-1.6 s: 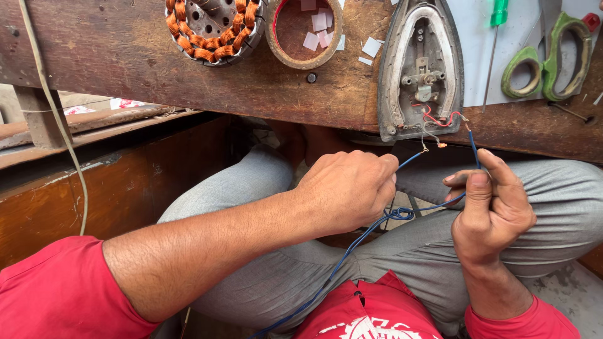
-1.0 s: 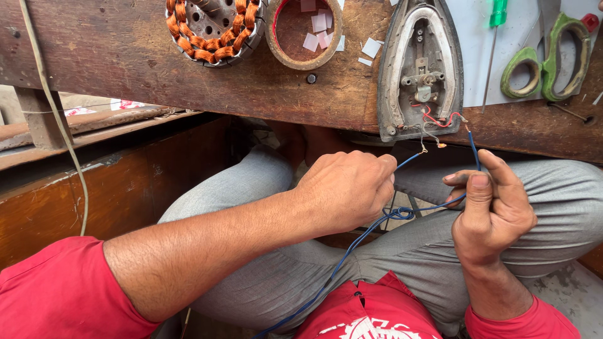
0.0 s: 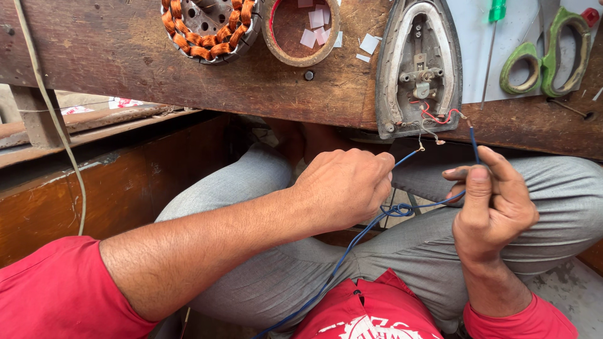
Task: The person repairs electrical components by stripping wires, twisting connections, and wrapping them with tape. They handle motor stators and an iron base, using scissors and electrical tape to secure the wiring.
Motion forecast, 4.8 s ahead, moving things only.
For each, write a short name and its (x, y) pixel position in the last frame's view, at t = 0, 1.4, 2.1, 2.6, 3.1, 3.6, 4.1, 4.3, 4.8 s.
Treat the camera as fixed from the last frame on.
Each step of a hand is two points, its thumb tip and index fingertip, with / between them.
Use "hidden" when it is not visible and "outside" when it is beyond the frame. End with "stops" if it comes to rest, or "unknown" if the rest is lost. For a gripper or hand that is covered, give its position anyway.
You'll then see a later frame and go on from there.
blue test lead wire: (399, 209) (398, 205) (399, 204) (400, 204) (405, 204) (409, 202) (409, 198) stops
right hand: (481, 165)/(481, 152) (462, 145)/(461, 131) (467, 144)/(465, 130) (467, 144)/(466, 135) (474, 143)/(475, 129) (482, 143)/(480, 128) (475, 143)/(475, 130) (478, 142)/(478, 129) (472, 142)/(471, 128)

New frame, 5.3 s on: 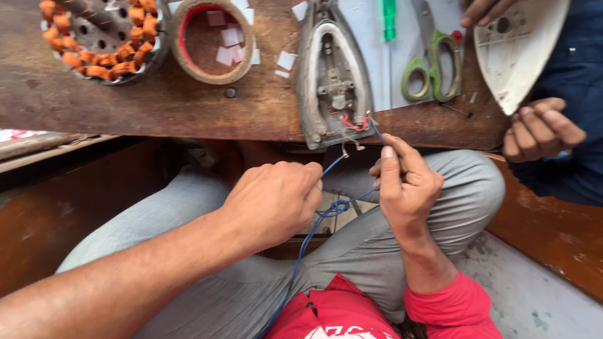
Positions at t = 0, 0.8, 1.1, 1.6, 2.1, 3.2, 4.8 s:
blue test lead wire: (337, 207) (344, 208) (348, 208) (348, 209) (353, 206) (366, 196) (291, 259)
left hand: (316, 188)/(303, 192) (322, 186)/(309, 188) (321, 185)/(309, 189) (324, 185)/(311, 188) (331, 175)/(314, 180) (335, 165)/(316, 169) (251, 310)/(248, 282)
right hand: (387, 149)/(386, 136) (396, 145)/(393, 131) (402, 146)/(400, 132) (402, 145)/(401, 131) (402, 139)/(402, 121) (414, 124)/(413, 106) (342, 201)/(342, 189)

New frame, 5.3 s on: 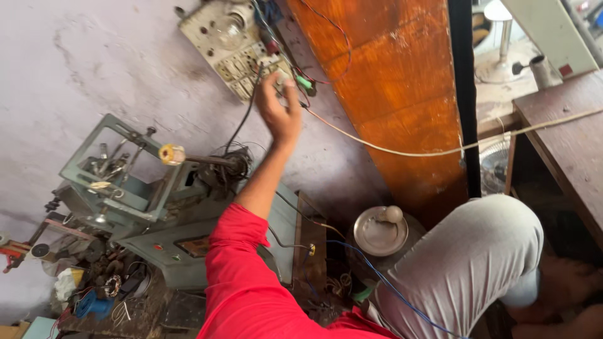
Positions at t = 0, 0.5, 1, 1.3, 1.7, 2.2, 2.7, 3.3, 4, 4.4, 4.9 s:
blue test lead wire: outside outside outside (516, 322) (329, 186) (344, 226) hidden hidden hidden hidden hidden
black cord with plug: (251, 102) (254, 128) (260, 166) (260, 166) (260, 166) (260, 166) hidden hidden hidden hidden hidden
left hand: (289, 81)/(279, 74) (286, 86)/(275, 69) (347, 210)/(358, 167) (348, 322)/(349, 315) (140, 154)/(151, 166) (316, 118)/(313, 113) (565, 338)/outside outside outside outside outside

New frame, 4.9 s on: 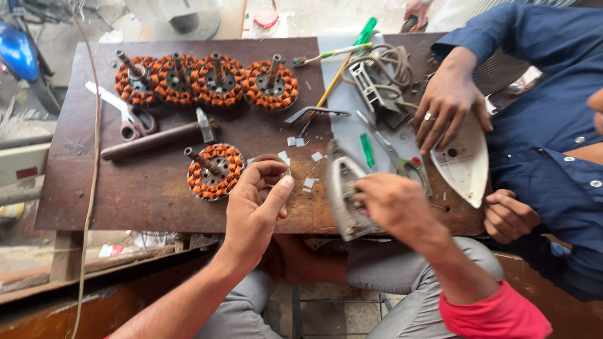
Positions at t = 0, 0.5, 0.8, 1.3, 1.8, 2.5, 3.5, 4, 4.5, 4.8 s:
left hand: (287, 182)/(285, 169) (271, 179)/(270, 168) (280, 169)/(279, 160) (282, 180)/(281, 172) (328, 231)/(320, 216) (322, 219)/(315, 208) (306, 198)/(304, 196) (287, 193)/(286, 189) stops
right hand: (357, 196)/(360, 185) (352, 179)/(376, 124) (360, 170)/(394, 121) (381, 167)/(404, 141) (361, 171)/(363, 159) (382, 154)/(411, 118) (380, 154)/(394, 124) (369, 166)/(401, 122) (361, 183)/(386, 119) (357, 182)/(375, 129)

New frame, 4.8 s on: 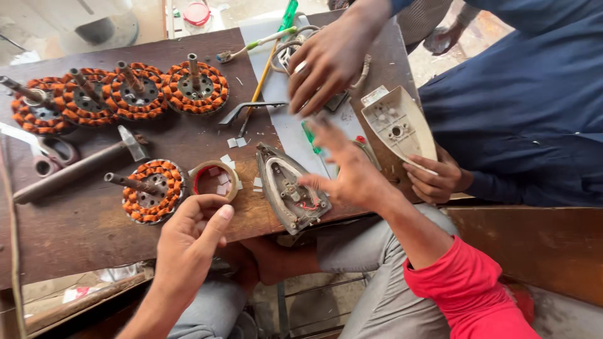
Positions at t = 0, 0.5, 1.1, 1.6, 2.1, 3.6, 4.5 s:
metal iron base plate: (292, 191) (292, 191) (292, 191) (287, 160) (287, 166) (282, 173) (282, 173)
left hand: (228, 212)/(229, 202) (227, 210)/(228, 200) (227, 217)/(228, 211) (227, 218)/(229, 210) (227, 210)/(228, 202) (210, 210)/(213, 202) (212, 215)/(215, 205)
right hand: (302, 183)/(311, 123) (322, 167)/(321, 158) (348, 140)/(349, 135) (313, 182)/(314, 148) (308, 202)/(311, 185) (287, 212)/(281, 171) (301, 192)/(305, 148)

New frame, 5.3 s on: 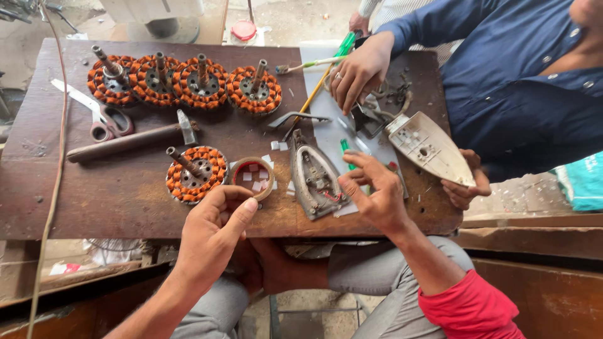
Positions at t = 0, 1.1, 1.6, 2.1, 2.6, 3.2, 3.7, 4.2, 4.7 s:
iron handle with braided power cord: (375, 104) (375, 104) (349, 90) (337, 88) (338, 85) (319, 86) (295, 82) (312, 88) (317, 94)
left hand: (251, 206)/(253, 200) (251, 203)/(255, 199) (266, 212)/(265, 207) (270, 213)/(269, 209) (272, 215)/(272, 216) (280, 219)/(279, 219) (284, 221)/(283, 223) stops
right hand: (341, 181)/(345, 158) (349, 170)/(350, 153) (402, 103)/(402, 94) (346, 86)/(357, 69) (360, 72)/(369, 66) (332, 58)/(342, 51) (306, 71)/(310, 68) (370, 117)/(367, 113) (356, 140)/(353, 134)

